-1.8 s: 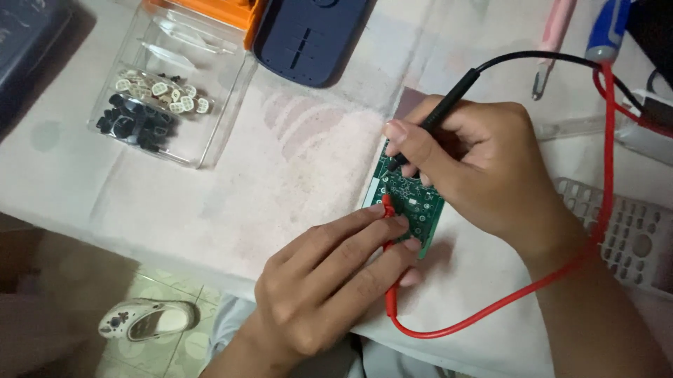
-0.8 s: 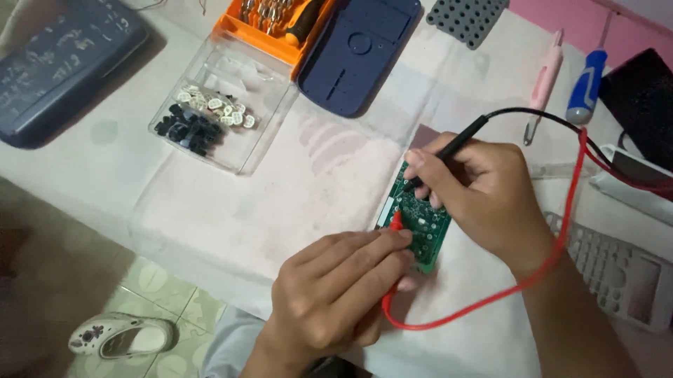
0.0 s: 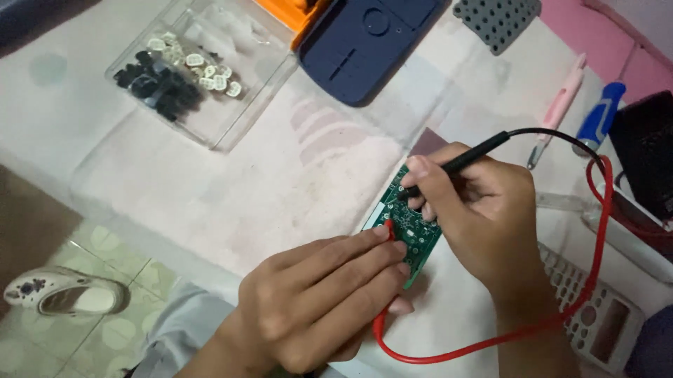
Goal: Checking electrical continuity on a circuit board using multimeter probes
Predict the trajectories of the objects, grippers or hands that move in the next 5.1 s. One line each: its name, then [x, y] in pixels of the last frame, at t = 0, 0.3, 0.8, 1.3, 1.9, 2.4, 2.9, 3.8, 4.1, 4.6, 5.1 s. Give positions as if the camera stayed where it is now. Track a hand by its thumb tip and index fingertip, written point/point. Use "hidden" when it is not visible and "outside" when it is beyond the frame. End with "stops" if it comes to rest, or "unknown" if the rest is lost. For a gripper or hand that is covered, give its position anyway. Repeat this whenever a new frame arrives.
red multimeter probe: [384, 276] [381, 284] [385, 289] [393, 291] [388, 290] [392, 286] [388, 287] [387, 286] [392, 287] [395, 280] [401, 291]
left hand: [404, 301]/[404, 270] [404, 308]/[402, 281] [415, 310]/[402, 287] [425, 310]/[407, 291] [416, 303]/[406, 284] [420, 299]/[409, 279] [418, 301]/[406, 280] [419, 300]/[411, 276] [423, 303]/[413, 279] [421, 299]/[422, 277] [408, 317]/[418, 303]
right hand: [419, 159]/[405, 183] [420, 163]/[409, 188] [423, 161]/[413, 190] [421, 163]/[410, 192] [415, 163]/[405, 193] [412, 164]/[406, 193] [401, 168]/[399, 191] [403, 164]/[400, 187] [403, 162]/[399, 187] stops

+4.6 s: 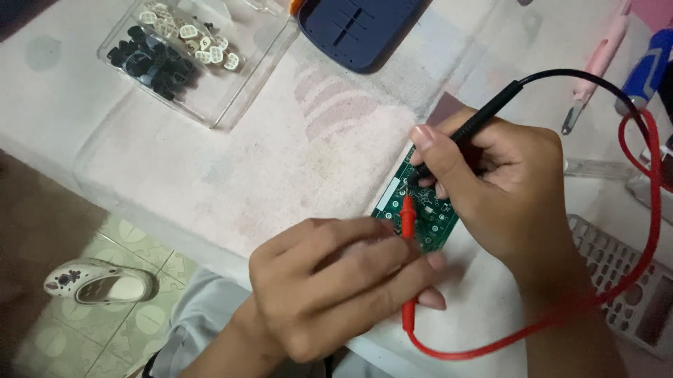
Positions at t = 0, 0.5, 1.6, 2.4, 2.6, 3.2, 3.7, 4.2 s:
black multimeter probe: [465, 131] [468, 131] [472, 130] [472, 134] [466, 144] [506, 129] [483, 142] [481, 142]
red multimeter probe: [408, 262] [415, 274] [415, 267] [416, 267] [418, 266] [411, 289] [416, 282] [415, 278]
left hand: [438, 283]/[439, 259] [424, 302]/[435, 287] [435, 291]/[442, 275] [442, 279]/[438, 263] [442, 284]/[442, 265] [447, 303]/[430, 277] [448, 298]/[435, 274] [448, 290]/[436, 272]
right hand: [419, 133]/[416, 162] [420, 133]/[417, 161] [425, 129]/[422, 162] [420, 139]/[416, 158] [416, 147]/[418, 163] [457, 120]/[446, 164] [440, 138]/[434, 175] [435, 140]/[430, 174]

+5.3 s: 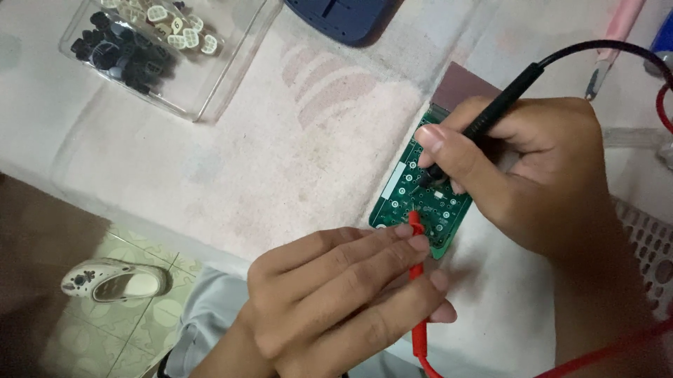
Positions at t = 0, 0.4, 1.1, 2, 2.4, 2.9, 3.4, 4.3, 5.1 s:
black multimeter probe: [481, 124] [476, 127] [465, 137] [466, 138] [483, 138] [479, 129] [470, 134] stops
red multimeter probe: [417, 281] [424, 284] [424, 284] [425, 284] [417, 286] [409, 302] [409, 297] [405, 295] [401, 293]
left hand: [460, 304]/[447, 281] [460, 296]/[449, 275] [467, 293]/[451, 269] [466, 296]/[453, 268] [453, 298]/[442, 268] [454, 318]/[433, 293] [452, 311]/[436, 287] [449, 308]/[429, 290] [443, 312]/[416, 290]
right hand: [425, 130]/[431, 159] [420, 131]/[427, 161] [406, 143]/[406, 167] [408, 143]/[409, 159] [419, 140]/[418, 174] [422, 129]/[412, 178] [413, 137]/[405, 176] [412, 134]/[405, 179] [413, 137]/[404, 181]

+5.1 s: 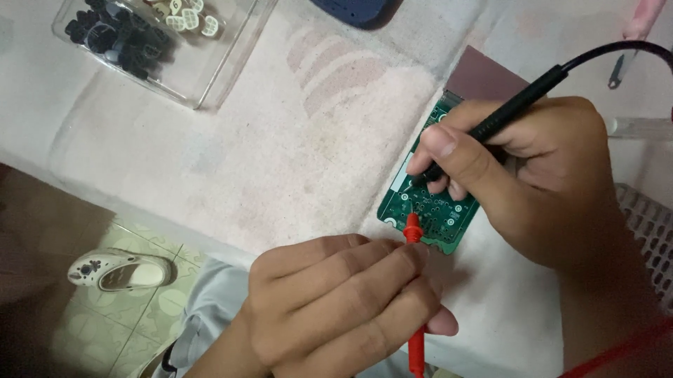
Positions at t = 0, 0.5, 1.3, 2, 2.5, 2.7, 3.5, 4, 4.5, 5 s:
black multimeter probe: [488, 126] [485, 127] [484, 129] [481, 130] [482, 131] [483, 129] [513, 110] [485, 143] stops
red multimeter probe: [414, 292] [412, 290] [431, 293] [441, 294] [440, 298] [441, 298] [432, 309] [428, 310] [433, 306] [433, 301]
left hand: [461, 314]/[431, 289] [456, 308]/[429, 287] [477, 304]/[460, 286] [485, 294]/[438, 281] [484, 295]/[438, 281] [484, 296]/[436, 280] [484, 321]/[435, 304] [479, 330]/[442, 305] [475, 317]/[448, 297] [482, 324]/[447, 301]
right hand: [429, 125]/[417, 173] [425, 125]/[413, 174] [416, 138]/[409, 165] [411, 140]/[410, 171] [412, 141]/[410, 167] [414, 138]/[411, 168] [455, 106]/[430, 156] [426, 149]/[417, 189] [417, 156]/[415, 195] [415, 160]/[419, 194]

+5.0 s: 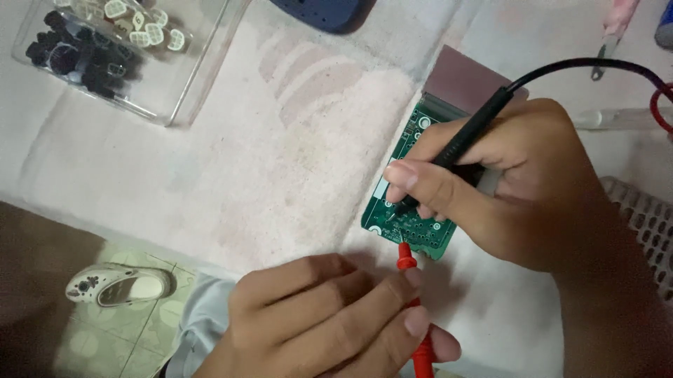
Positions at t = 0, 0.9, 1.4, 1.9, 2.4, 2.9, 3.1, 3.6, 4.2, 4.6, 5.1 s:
black multimeter probe: [455, 148] [449, 178] [438, 169] [439, 167] [443, 166] [522, 114] [511, 129] [488, 145] [473, 154] stops
left hand: [466, 334]/[426, 314] [462, 324]/[424, 301] [459, 318]/[419, 307] [465, 321]/[422, 308] [467, 323]/[423, 308] [458, 325]/[417, 314] [460, 330]/[418, 315] [460, 338]/[424, 322] [468, 348]/[428, 320] stops
right hand: [388, 168]/[397, 201] [376, 208]/[395, 223] [371, 206]/[403, 235] [371, 209]/[397, 231] [375, 203]/[399, 222] [441, 140]/[429, 184] [442, 139]/[425, 181] [424, 164]/[424, 214] [421, 175]/[420, 217] [420, 179]/[415, 211] [414, 175]/[424, 222]

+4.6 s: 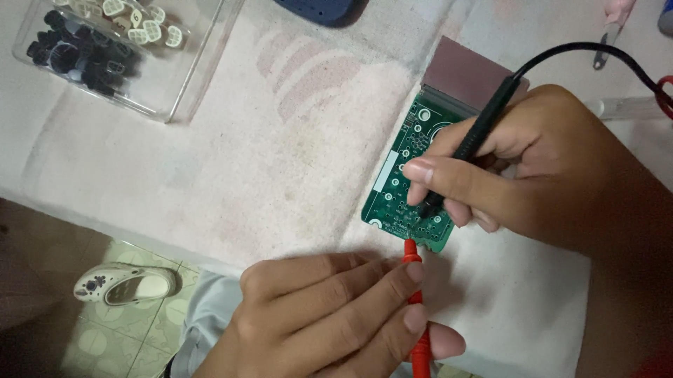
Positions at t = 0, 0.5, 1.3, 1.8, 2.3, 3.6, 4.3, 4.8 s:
black multimeter probe: [469, 144] [471, 143] [471, 145] [472, 146] [471, 146] [492, 221] [490, 166] [555, 118]
red multimeter probe: [416, 310] [416, 311] [414, 310] [415, 310] [412, 309] [431, 313] [427, 315] [426, 317]
left hand: [469, 340]/[427, 309] [468, 337]/[426, 308] [457, 331]/[424, 311] [424, 311]/[418, 284] [447, 322]/[413, 312] [473, 327]/[446, 308] [470, 317]/[439, 310] [463, 302]/[431, 306]
right hand: [417, 168]/[414, 201] [412, 165]/[423, 213] [408, 173]/[467, 228] [414, 172]/[418, 210] [418, 170]/[418, 206] [434, 248]/[393, 219] [427, 199]/[408, 205] [455, 151]/[438, 193]

